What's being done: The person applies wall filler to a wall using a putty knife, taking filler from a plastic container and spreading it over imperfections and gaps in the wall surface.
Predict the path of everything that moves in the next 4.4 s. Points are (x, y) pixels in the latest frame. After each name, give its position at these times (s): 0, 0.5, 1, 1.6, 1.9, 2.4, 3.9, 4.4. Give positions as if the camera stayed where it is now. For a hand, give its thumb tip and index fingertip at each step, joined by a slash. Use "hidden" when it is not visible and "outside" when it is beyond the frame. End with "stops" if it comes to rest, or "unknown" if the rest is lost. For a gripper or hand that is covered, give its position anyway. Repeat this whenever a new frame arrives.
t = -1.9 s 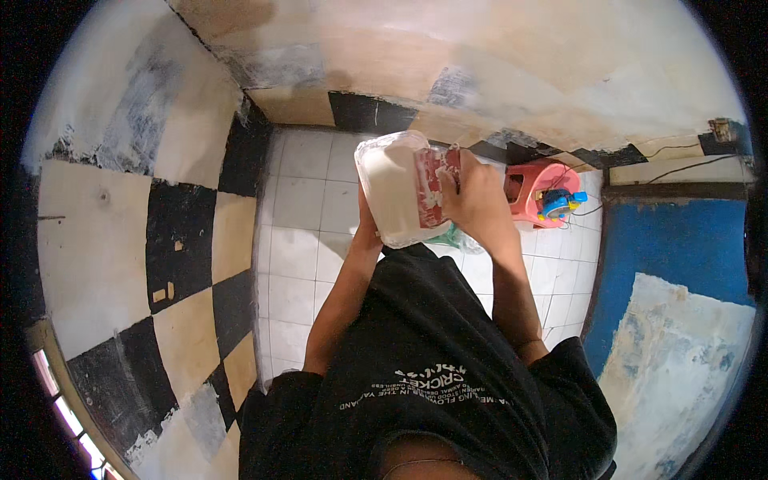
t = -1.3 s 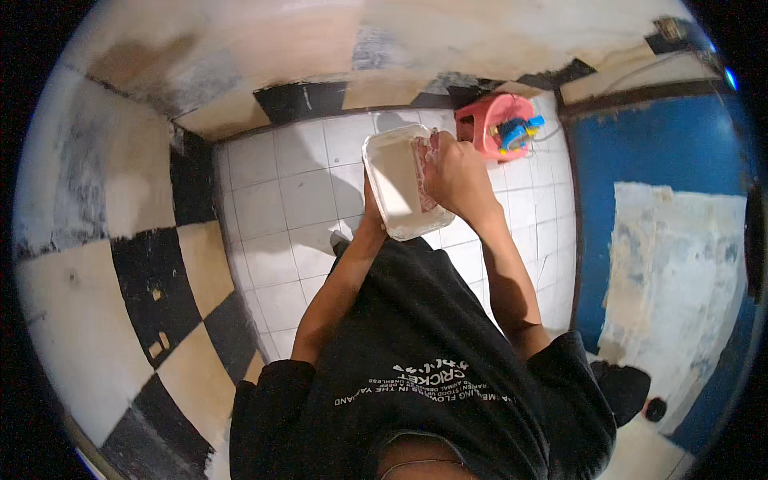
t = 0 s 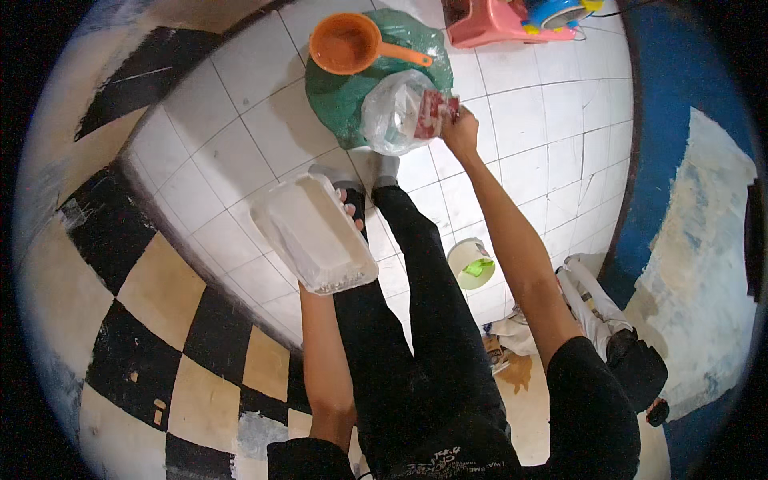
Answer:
white rectangular plastic container: (314, 234) (340, 166) (353, 167) (338, 189) (344, 194) (342, 197) (372, 154) (381, 161)
red putty knife: (434, 114) (428, 115) (435, 127) (439, 129) (426, 103) (423, 107) (440, 147) (418, 163)
left hand: (292, 215)/(325, 185) (317, 151)/(342, 135) (327, 149)/(351, 135) (322, 167)/(352, 156) (322, 170)/(353, 157) (322, 176)/(347, 160) (327, 142)/(357, 127) (325, 147)/(356, 130)
right hand: (445, 111)/(451, 111) (439, 109)/(443, 105) (449, 131)/(438, 125) (454, 130)/(453, 127) (424, 99)/(439, 99) (433, 102)/(437, 102) (466, 144)/(461, 140) (436, 175)/(438, 166)

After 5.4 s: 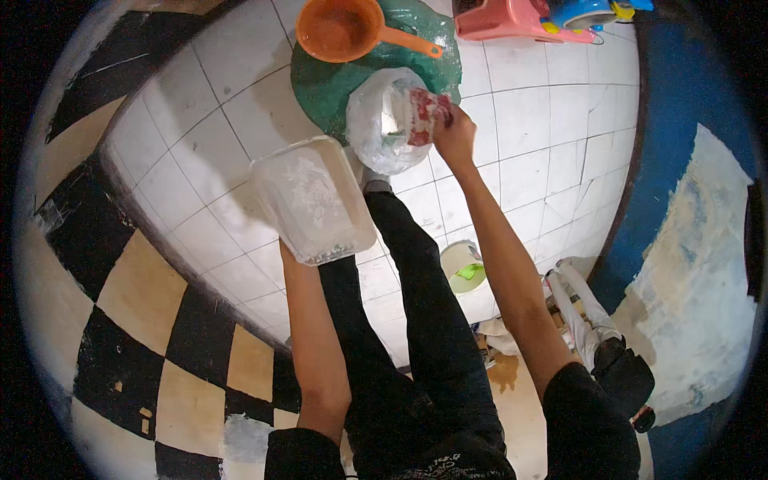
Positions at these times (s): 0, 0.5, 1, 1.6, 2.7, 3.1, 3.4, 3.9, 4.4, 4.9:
white rectangular plastic container: (312, 200) (318, 227) (316, 223) (356, 297) (132, 450) (115, 424) (96, 423) hidden hidden hidden
red putty knife: (428, 116) (413, 108) (433, 115) hidden hidden hidden hidden hidden hidden hidden
left hand: (277, 189)/(300, 170) (288, 211)/(329, 182) (283, 206)/(331, 175) (234, 307)/(291, 238) unknown
right hand: (434, 110)/(442, 105) (426, 102)/(430, 93) (453, 107)/(444, 104) unknown

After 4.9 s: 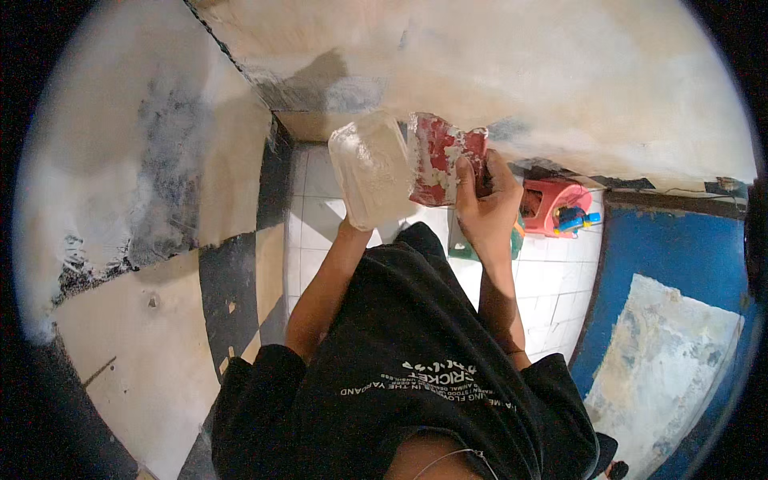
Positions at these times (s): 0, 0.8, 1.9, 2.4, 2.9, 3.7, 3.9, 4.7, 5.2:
white rectangular plastic container: (373, 169) (372, 178) (373, 178) (382, 177) stops
red putty knife: (444, 160) (416, 167) (392, 166) (399, 153) (391, 155) (417, 166) (410, 160) (399, 164) (387, 172)
left hand: (343, 155)/(380, 133) (322, 154)/(369, 135) (328, 156)/(372, 142) (342, 161)/(383, 142) stops
right hand: (467, 164)/(471, 169) (435, 168)/(437, 165) (399, 169)/(404, 164) (404, 170)/(406, 161) (393, 178)/(398, 163) (421, 170)/(423, 162) (414, 175)/(417, 168) (402, 180)/(406, 167) (396, 176)/(402, 167)

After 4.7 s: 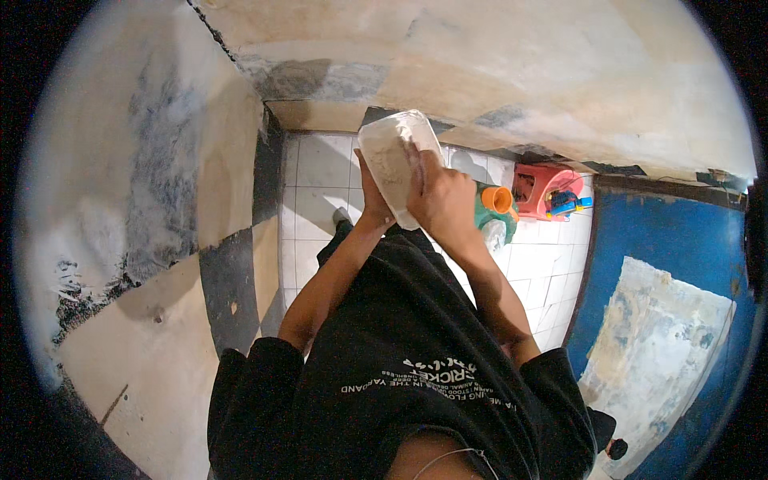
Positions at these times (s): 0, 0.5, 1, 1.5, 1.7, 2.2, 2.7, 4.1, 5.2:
white rectangular plastic container: (400, 167) (396, 168) (401, 173) (400, 175) (403, 178) (403, 175) (398, 173) (332, 174) (307, 231)
red putty knife: (412, 158) (401, 167) (428, 164) (416, 167) (417, 166) (413, 170) (439, 162) (398, 126) (387, 92)
left hand: (352, 153)/(396, 135) (352, 153)/(392, 135) (364, 150)/(402, 136) (369, 155)/(400, 141) (366, 153)/(405, 140) (364, 151)/(406, 140) (357, 148)/(393, 136) (323, 164)/(344, 154) (278, 236)/(299, 210)
right hand: (416, 174)/(419, 161) (410, 171)/(416, 162) (433, 162)/(437, 157) (427, 167)/(431, 163) (427, 167)/(432, 163) (427, 171)/(431, 167) (460, 160)/(459, 160) (415, 131)/(401, 128) (376, 96)/(371, 92)

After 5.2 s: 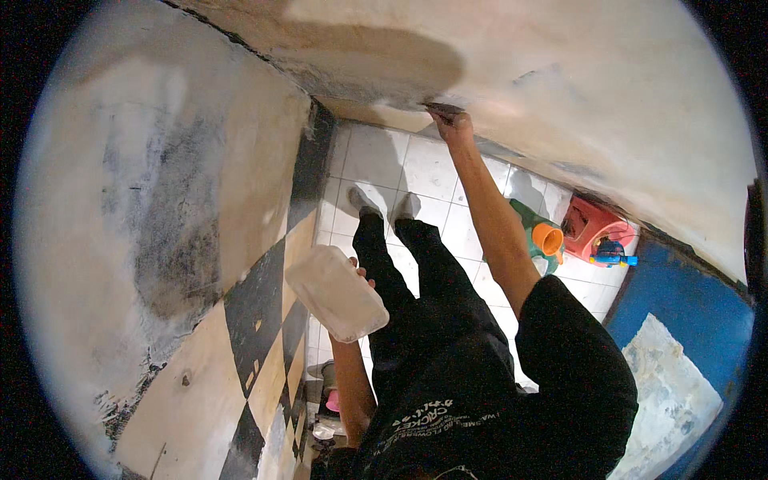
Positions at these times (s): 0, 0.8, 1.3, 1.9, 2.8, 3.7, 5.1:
red putty knife: (443, 110) (421, 106) (424, 116) (429, 119) (431, 108) (421, 126) (414, 144)
left hand: (305, 297)/(330, 266) (308, 294)/(333, 265) (316, 298)/(337, 269) (316, 294)/(341, 266) (319, 281)/(349, 254) (326, 260)/(360, 237) (309, 285)/(338, 257)
right hand: (430, 114)/(424, 106) (432, 109)/(425, 100) (435, 113)/(427, 108) (446, 118)/(437, 111) (440, 112)/(433, 99) (459, 110)/(452, 104) (425, 136)/(418, 127)

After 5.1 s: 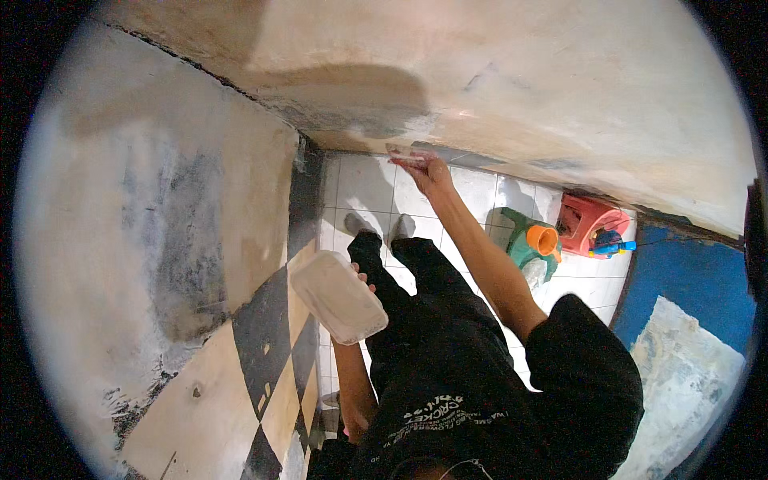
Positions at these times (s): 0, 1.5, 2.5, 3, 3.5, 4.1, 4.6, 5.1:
red putty knife: (409, 160) (436, 136) (428, 127) (407, 130) (414, 144) (441, 116) (457, 124) (473, 134)
right hand: (419, 152)/(412, 144) (439, 138)/(433, 127) (439, 127)/(427, 119) (421, 121)/(412, 114) (419, 140)/(413, 128) (441, 121)/(431, 121) (466, 127)/(452, 124) (477, 137)/(466, 126)

